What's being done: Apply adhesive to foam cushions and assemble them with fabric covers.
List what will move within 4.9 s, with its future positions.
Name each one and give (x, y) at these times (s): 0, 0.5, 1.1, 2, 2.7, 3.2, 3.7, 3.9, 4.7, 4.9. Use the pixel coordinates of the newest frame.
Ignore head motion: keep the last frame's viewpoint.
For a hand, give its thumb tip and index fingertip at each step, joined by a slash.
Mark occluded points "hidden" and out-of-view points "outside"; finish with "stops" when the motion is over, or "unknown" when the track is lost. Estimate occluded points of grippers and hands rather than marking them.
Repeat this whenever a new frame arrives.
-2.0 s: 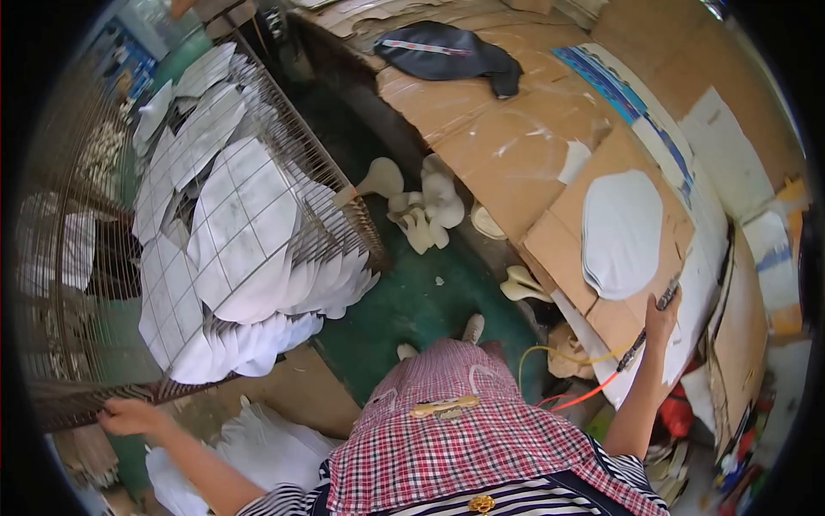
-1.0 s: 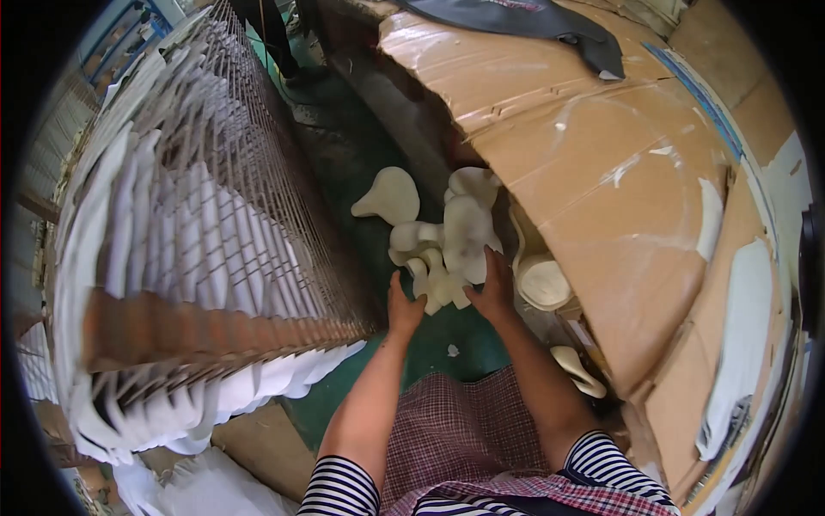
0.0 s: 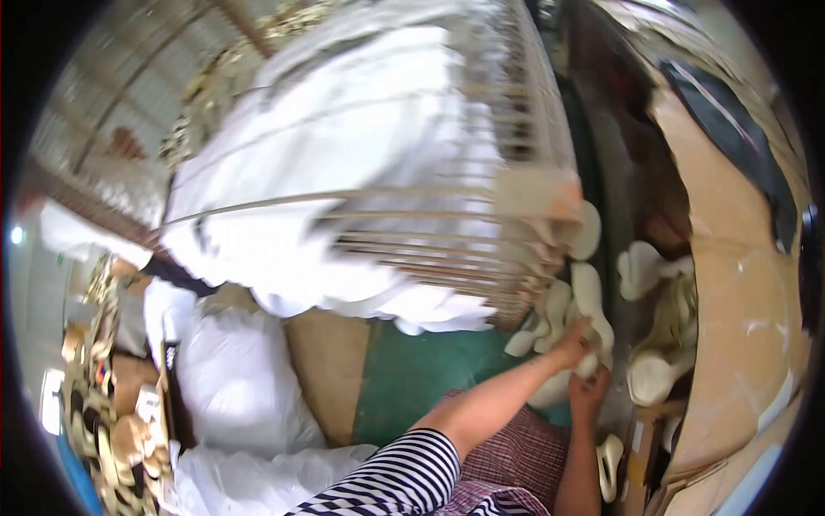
left hand: (592, 347)/(589, 315) (515, 446)/(537, 393) outside outside outside outside outside outside outside outside
right hand: (574, 375)/(594, 363) (512, 486)/(538, 458) outside outside outside outside outside outside outside outside

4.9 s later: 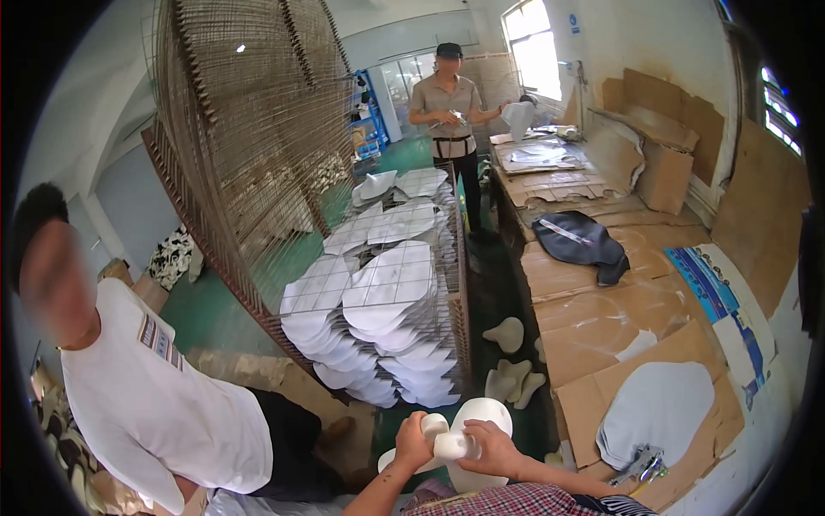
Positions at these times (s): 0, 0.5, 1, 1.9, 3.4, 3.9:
cream foam saddle cushion: (415, 439) (413, 432) (386, 428) (422, 463) (428, 411) (420, 423)
cream foam saddle cushion: (478, 441) (466, 414) (476, 388) (469, 438) (456, 345) (420, 364)
left hand: (441, 436)/(427, 416) (433, 429)/(408, 413) (362, 411)/(341, 393) (413, 432)/(410, 409) (390, 416)/(389, 403) (359, 434)/(328, 396)
right hand: (461, 462)/(466, 433) (448, 452)/(454, 416) (479, 398)/(490, 357) (450, 411)/(436, 393) (479, 413)/(472, 395) (470, 410)/(458, 410)

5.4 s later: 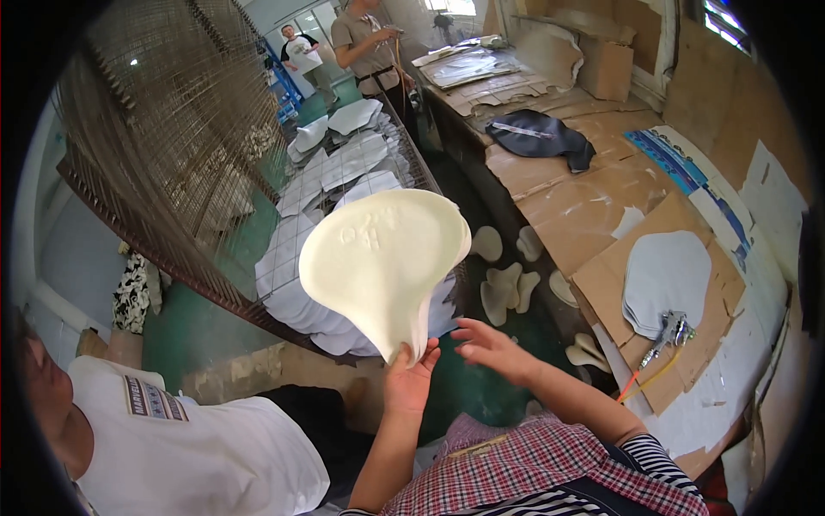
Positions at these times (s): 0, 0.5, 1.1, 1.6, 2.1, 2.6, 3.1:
cream foam saddle cushion: (379, 262) (460, 288) (472, 310) (463, 368) (445, 401) (441, 410) (469, 390)
cream foam saddle cushion: (454, 252) (400, 301) (426, 329) (503, 344) (464, 360) (447, 363) (493, 354)
left hand: (400, 345)/(411, 331) (452, 366)/(438, 352) (479, 383)/(465, 367) (398, 356)/(395, 345) (390, 361)/(417, 358) (396, 371)/(416, 364) (392, 361)/(395, 355)
right hand: (465, 347)/(459, 324) (454, 355)/(455, 344) (473, 368)/(473, 353) (515, 391)/(512, 360) (505, 397)/(491, 365) (504, 394)/(491, 356) (527, 380)/(523, 362)

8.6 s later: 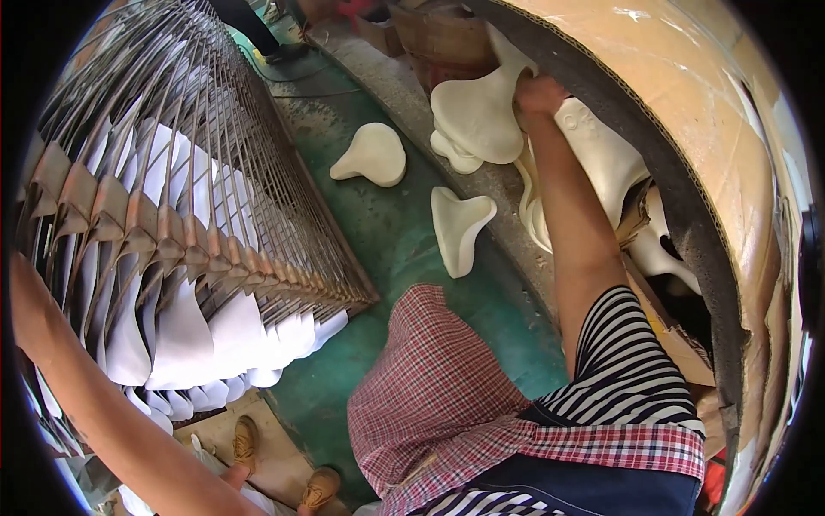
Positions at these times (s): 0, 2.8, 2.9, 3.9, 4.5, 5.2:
cream foam saddle cushion: (371, 155) (428, 285) (432, 287) (421, 332) (411, 353) (405, 318)
cream foam saddle cushion: (459, 226) (459, 226) (459, 226) (434, 251) (485, 187) (570, 80)
right hand: (524, 73)/(543, 61) (450, 261)/(468, 236) (461, 260)/(471, 236) (468, 303)/(468, 265) (530, 188)/(525, 184) (597, 81)/(585, 78)

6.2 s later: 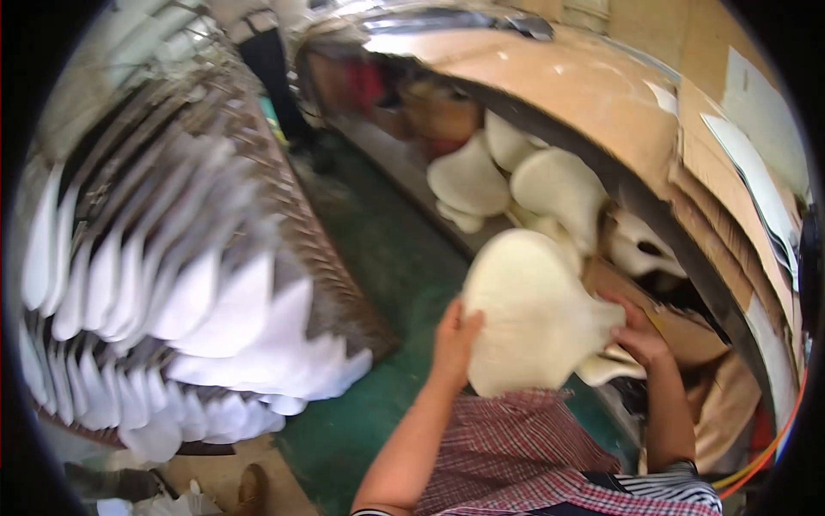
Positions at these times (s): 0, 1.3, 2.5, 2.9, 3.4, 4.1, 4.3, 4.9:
left hand: (479, 316)/(471, 296) (391, 393)/(385, 369) (387, 515)/(372, 497) outside outside outside outside outside
right hand: (613, 329)/(603, 292) (596, 200)/(591, 198) (609, 309)/(589, 295) (678, 365)/(657, 354) (704, 231)/(681, 229) (701, 222)/(677, 218) (694, 206)/(674, 205) (705, 216)/(685, 216)

